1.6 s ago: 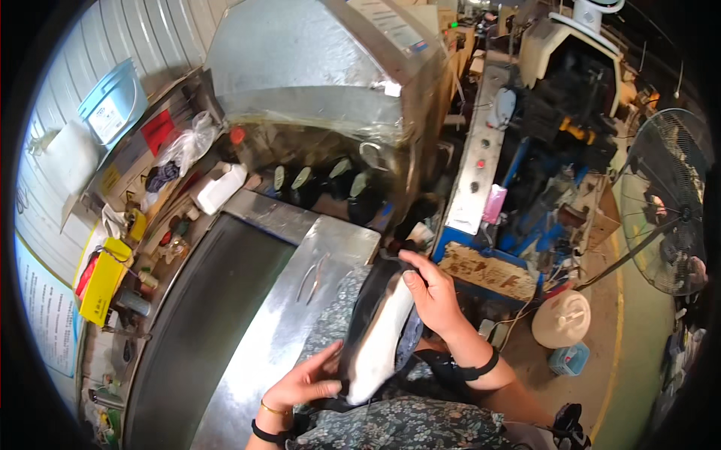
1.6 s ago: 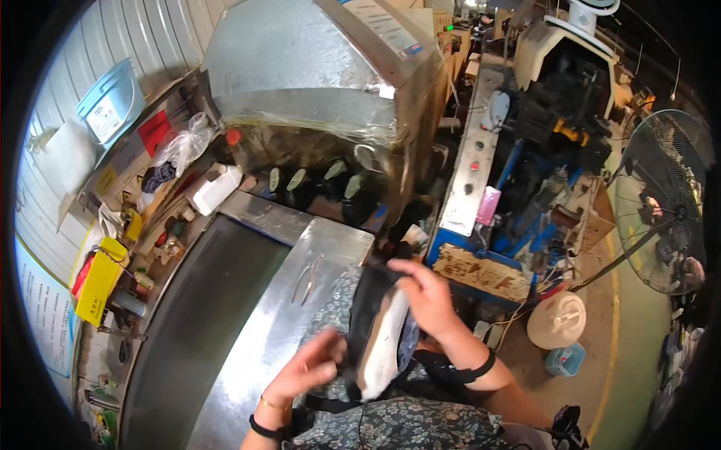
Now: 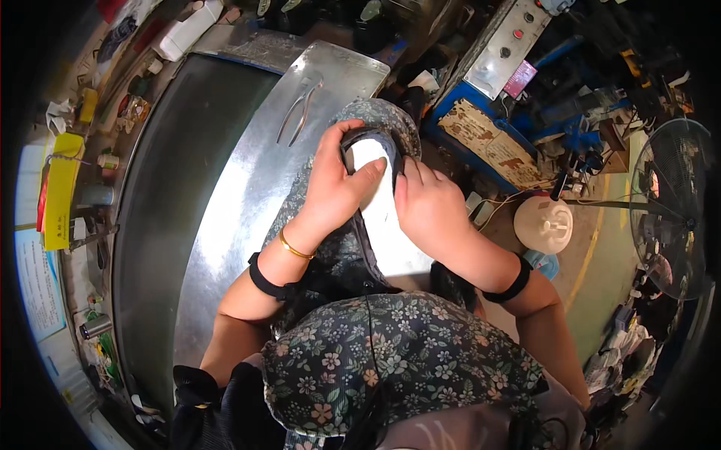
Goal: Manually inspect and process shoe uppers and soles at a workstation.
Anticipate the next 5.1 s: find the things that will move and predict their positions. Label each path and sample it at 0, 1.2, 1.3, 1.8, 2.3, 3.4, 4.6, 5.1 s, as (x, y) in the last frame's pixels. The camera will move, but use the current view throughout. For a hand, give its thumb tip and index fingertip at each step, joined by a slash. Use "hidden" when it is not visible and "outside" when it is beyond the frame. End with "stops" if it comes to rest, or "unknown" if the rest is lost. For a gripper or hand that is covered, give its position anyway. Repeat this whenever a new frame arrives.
black leather shoe with white insole: (385, 214) (376, 192) (378, 189) (373, 193) (360, 204) (378, 206) (376, 204) (286, 247)
left hand: (379, 164)/(362, 127) (343, 204)/(332, 179) (343, 193)/(336, 172) (336, 193)/(333, 182) (322, 103)/(365, 105) (399, 197)/(393, 116) (375, 276)/(355, 214) (297, 291)/(281, 258)
right hand: (399, 181)/(403, 168) (373, 216)/(406, 170) (373, 208)/(412, 162) (378, 215)/(404, 163) (377, 236)/(395, 173) (394, 173)/(399, 121) (368, 125)/(371, 106) (272, 130)/(293, 115)

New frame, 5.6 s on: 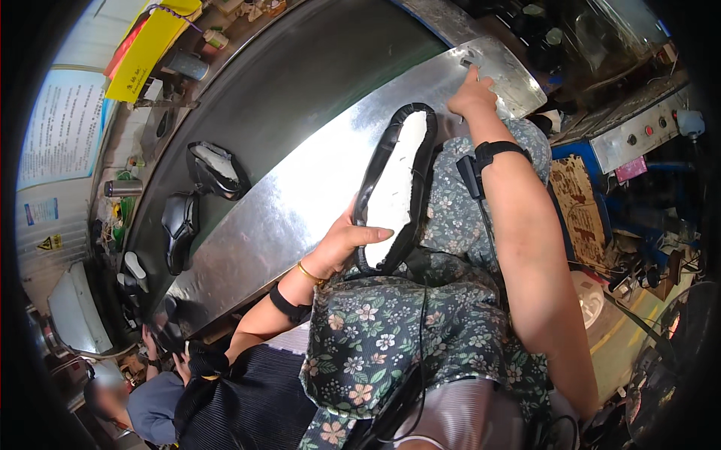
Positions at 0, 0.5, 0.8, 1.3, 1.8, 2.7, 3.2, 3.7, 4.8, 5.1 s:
black leather shoe with white insole: (395, 188) (395, 193) (388, 198) (398, 200) (394, 197) (398, 191) (409, 185) (551, 55) (528, 31) (528, 31)
metal lasting pliers: (469, 70) (457, 80) (462, 71) (403, 184) (391, 223) (432, 215) (456, 97) (458, 106) stops
black leather shoe with white insole: (217, 170) (217, 170) (217, 170) (217, 170) (217, 170) (217, 170) (217, 170) (217, 170) (287, 118) (535, 225)
left hand: (390, 234)/(386, 190) (393, 233)/(391, 189) (394, 238)/(392, 189) (400, 239)/(394, 191) (394, 248)/(388, 195) (391, 245)/(385, 194) (388, 258)/(379, 183) (436, 121)/(446, 84) (267, 133)/(281, 132) (448, 265)/(446, 186)
right hand: (453, 101)/(480, 76) (450, 92)/(455, 91) (451, 115)/(460, 120) (420, 205)/(442, 207) (417, 248)/(434, 231) (448, 238)/(464, 231) (461, 93)/(466, 97) (584, 92)/(575, 79) (561, 223)/(559, 211) (576, 167)/(590, 137)

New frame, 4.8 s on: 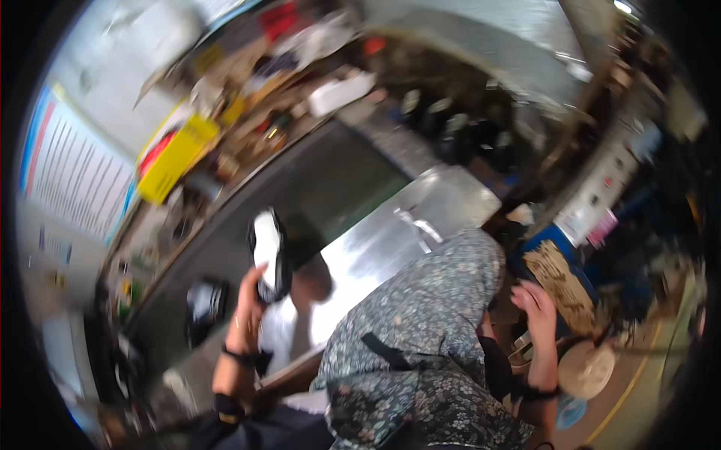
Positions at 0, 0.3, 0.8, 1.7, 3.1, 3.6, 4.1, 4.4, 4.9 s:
black leather shoe with white insole: (269, 254) (447, 303) (470, 339) (461, 320) (453, 329) (456, 329) (510, 367) (491, 359) (470, 148)
left hand: (254, 267)/(266, 266) (406, 361)/(394, 300) (469, 277)/(471, 257) (471, 277)/(467, 241) (465, 269)/(479, 254) (472, 298)/(477, 256) (494, 414)/(532, 377) (455, 332)/(467, 311) (316, 329)/(317, 321)
right hand: (521, 297)/(518, 287) (490, 253)/(500, 221) (476, 310)/(490, 277) (477, 298)/(488, 286) (502, 302)/(498, 268) (499, 280)/(483, 259) (557, 352)/(528, 321) (553, 372)/(539, 353) (463, 158)/(491, 139)

